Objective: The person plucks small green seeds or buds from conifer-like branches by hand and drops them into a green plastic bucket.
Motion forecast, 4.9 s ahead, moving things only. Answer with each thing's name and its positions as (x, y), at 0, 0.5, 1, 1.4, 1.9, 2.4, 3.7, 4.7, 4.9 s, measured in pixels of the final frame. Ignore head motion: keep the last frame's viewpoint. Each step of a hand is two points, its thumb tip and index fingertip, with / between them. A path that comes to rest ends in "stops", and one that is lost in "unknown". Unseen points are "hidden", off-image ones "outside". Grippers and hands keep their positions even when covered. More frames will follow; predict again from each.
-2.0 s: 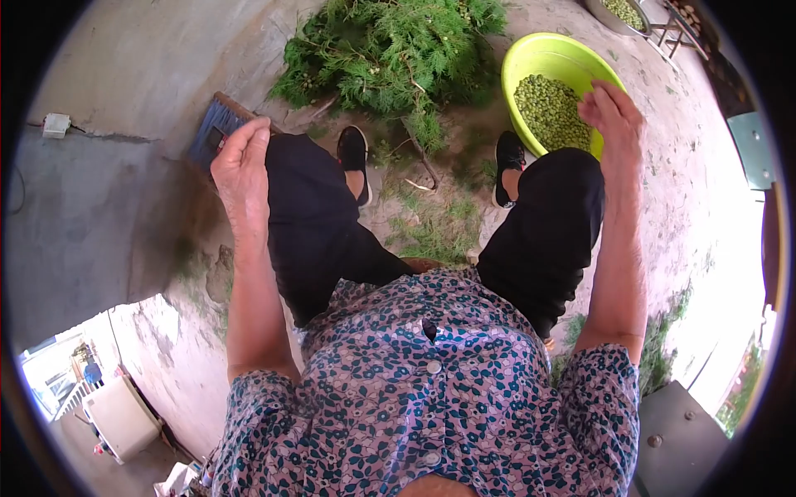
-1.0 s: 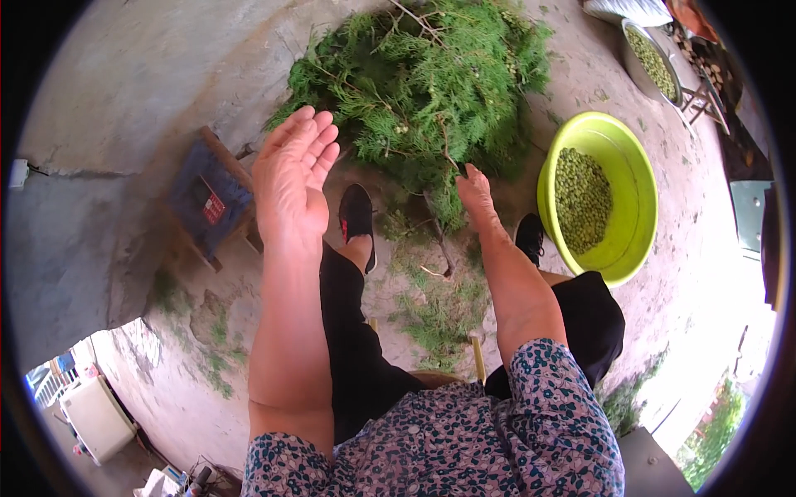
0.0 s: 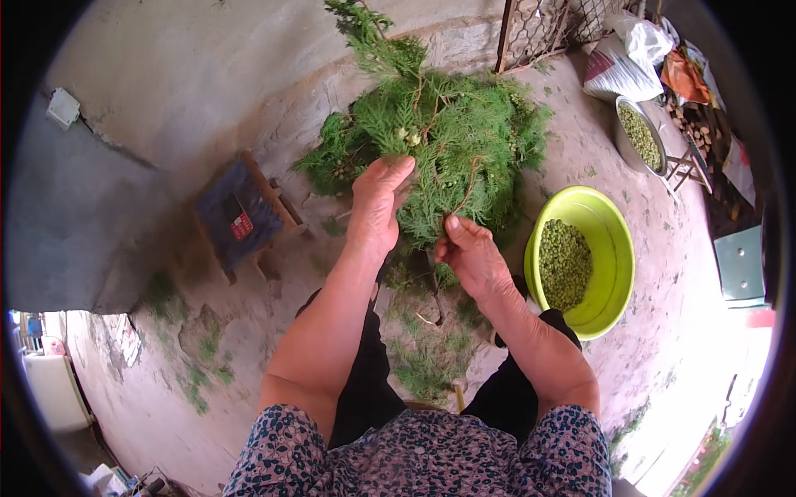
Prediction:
long conifer branch with forked stem: (417, 139) (458, 166) (474, 195) (475, 201) (484, 201) (484, 203) (483, 214) (467, 204) (467, 204)
left hand: (408, 161)/(405, 156) (452, 170)/(450, 165) (480, 199)/(483, 193) (486, 206)/(490, 197) (489, 207)/(493, 195) (494, 207)/(496, 192) (499, 226)/(487, 162) (486, 192)/(474, 160) (490, 194)/(478, 169)
right hand: (450, 217)/(443, 227) (467, 244)/(477, 250) (487, 211)/(488, 197) (497, 208)/(497, 198) (609, 190)/(586, 170) (506, 204)/(510, 191) (504, 207)/(504, 191) (524, 193)/(513, 193) (490, 203)/(483, 207)

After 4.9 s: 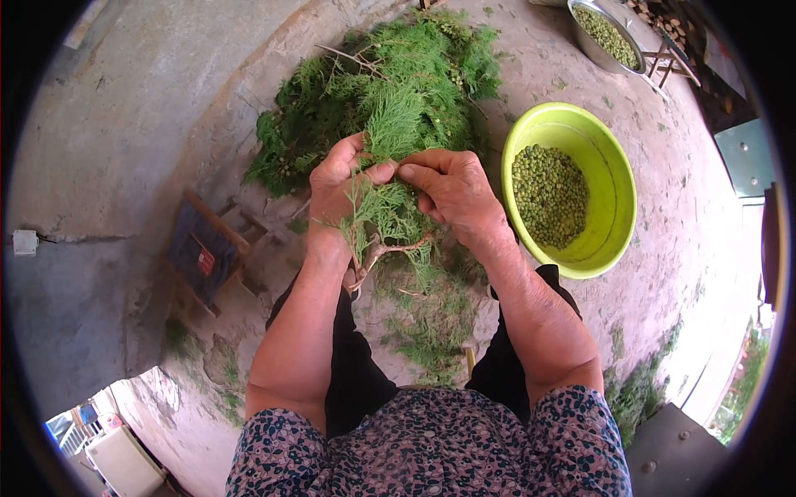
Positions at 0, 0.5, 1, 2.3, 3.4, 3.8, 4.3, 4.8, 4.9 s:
long conifer branch with forked stem: (392, 174) (398, 180) (396, 181) (367, 157) (396, 170) stops
left hand: (394, 162)/(381, 134) (405, 178)/(396, 141) (395, 177)/(390, 148) (358, 152)/(351, 148) (383, 167)/(390, 165) (383, 174)/(391, 171) (389, 175)/(391, 164) stops
right hand: (406, 170)/(402, 176) (412, 166)/(412, 161) (472, 112)/(458, 125) (404, 171)/(419, 164) (426, 157)/(424, 157) (415, 166)/(416, 163) (409, 187)/(409, 173) (419, 191)/(414, 176) (418, 190)/(414, 177)

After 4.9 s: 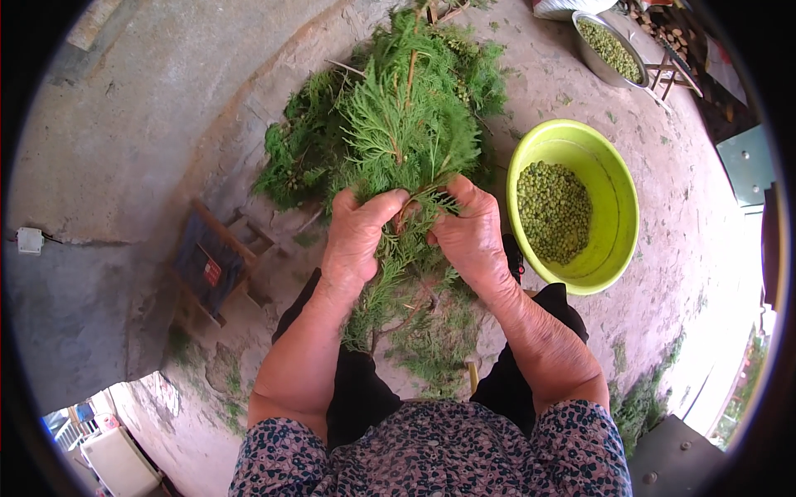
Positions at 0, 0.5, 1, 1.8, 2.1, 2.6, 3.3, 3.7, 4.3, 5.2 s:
long conifer branch with forked stem: (404, 189) (398, 179) (393, 179) (415, 171) (390, 178) (374, 185) (365, 176) (379, 157) (608, 189) hidden
left hand: (399, 194)/(403, 186) (370, 172)/(396, 172) (399, 185)/(397, 170) (415, 192)/(411, 166) (382, 172)/(377, 144) (343, 161)/(341, 133) (363, 176)/(354, 140) (364, 178)/(367, 136) (360, 170)/(365, 157) (353, 177)/(357, 164)
right hand: (425, 209)/(421, 197) (447, 183)/(440, 173) (452, 172)/(447, 174) (480, 158)/(465, 179) (547, 144)/(531, 138) (552, 157)/(543, 141) (463, 238)/(461, 212) (431, 247)/(449, 246) (606, 226)/(603, 234) (583, 278)/(581, 264)

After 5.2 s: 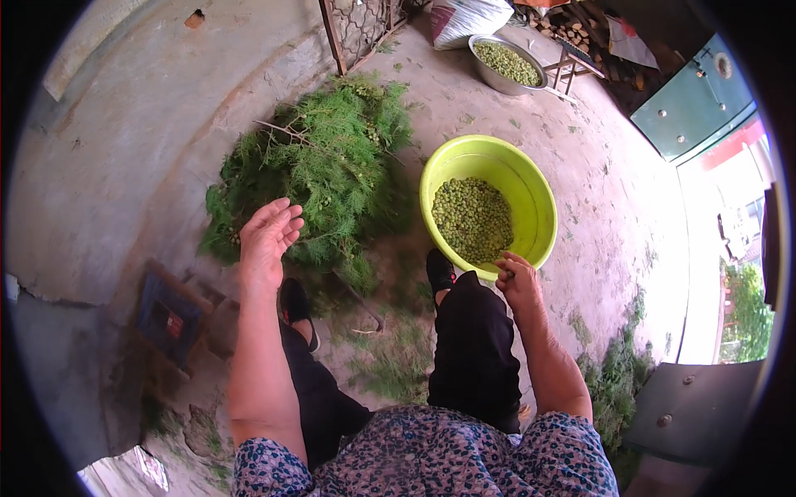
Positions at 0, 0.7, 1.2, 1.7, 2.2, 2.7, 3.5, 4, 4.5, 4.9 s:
conifer branch with thin curved stem: hidden hidden hidden hidden (298, 220) (298, 220) (266, 196) (254, 232) (297, 211) (327, 212)
left hand: (285, 211)/(287, 201) (293, 207)/(297, 198) (276, 208)/(279, 200) (247, 205)/(249, 196) (207, 218)/(210, 213) (182, 244)/(184, 241) (196, 239)/(196, 235) (230, 211)/(229, 202) (294, 203)/(288, 193) (340, 214)/(335, 204)
right hand: (508, 262)/(505, 252) (456, 160)/(440, 154) (500, 172)/(496, 171) (476, 182)/(467, 181) (439, 196)/(439, 187) (316, 256)/(313, 255) (283, 227)/(282, 229) (330, 293)/(326, 285) (338, 217)/(332, 203) (340, 213)/(343, 206)

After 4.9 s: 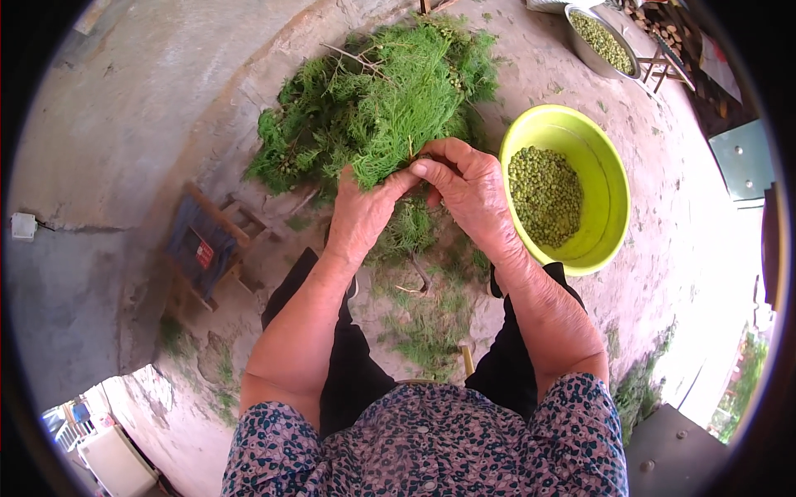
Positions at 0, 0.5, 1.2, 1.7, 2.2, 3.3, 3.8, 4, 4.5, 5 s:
conifer branch with thin curved stem: (400, 159) (377, 154) (394, 161) (393, 172) (410, 150) (607, 414) hidden hidden hidden hidden
left hand: (418, 166)/(413, 152) (373, 131)/(370, 125) (370, 128)/(379, 130) (305, 125)/(302, 114) (351, 137)/(348, 121) (282, 136)/(282, 129) (295, 133)/(296, 126) (288, 133)/(290, 126) (282, 142)/(285, 134) (295, 139)/(298, 131)
right hand: (418, 164)/(422, 156) (467, 137)/(462, 131) (401, 200)/(402, 208) (415, 216)/(419, 220) (423, 197)/(423, 202) (601, 421)/(599, 427) (624, 213)/(622, 215) (585, 173)/(588, 169) (410, 232)/(415, 220) (434, 241)/(431, 238)

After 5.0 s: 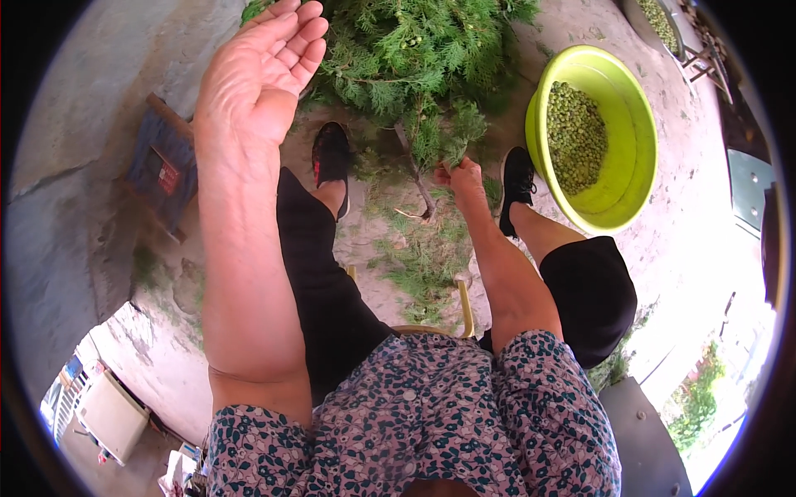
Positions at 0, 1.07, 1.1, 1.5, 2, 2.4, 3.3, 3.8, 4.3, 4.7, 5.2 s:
small conifer sprig: (460, 134) (501, 149) (499, 149) (488, 155) hidden hidden hidden hidden hidden hidden hidden
left hand: (287, 16)/(293, 7) (304, 5)/(304, 0) (303, 4)/(303, 0) (292, 5)/(293, 1) (237, 31)/(239, 24) (212, 45)/(212, 38) (223, 49)/(222, 40) (245, 43)/(245, 30) (245, 38)/(246, 29) (249, 36)/(250, 25) (284, 28)/(285, 15)
right hand: (444, 162)/(441, 158) (512, 147)/(513, 144) (512, 146)/(512, 144) (511, 160)/(519, 153) (410, 107)/(410, 88) (371, 108)/(379, 102) (408, 48)/(411, 33) (398, 52)/(409, 31) (412, 131)/(416, 119) (394, 96)/(392, 102) (387, 89)/(380, 95)

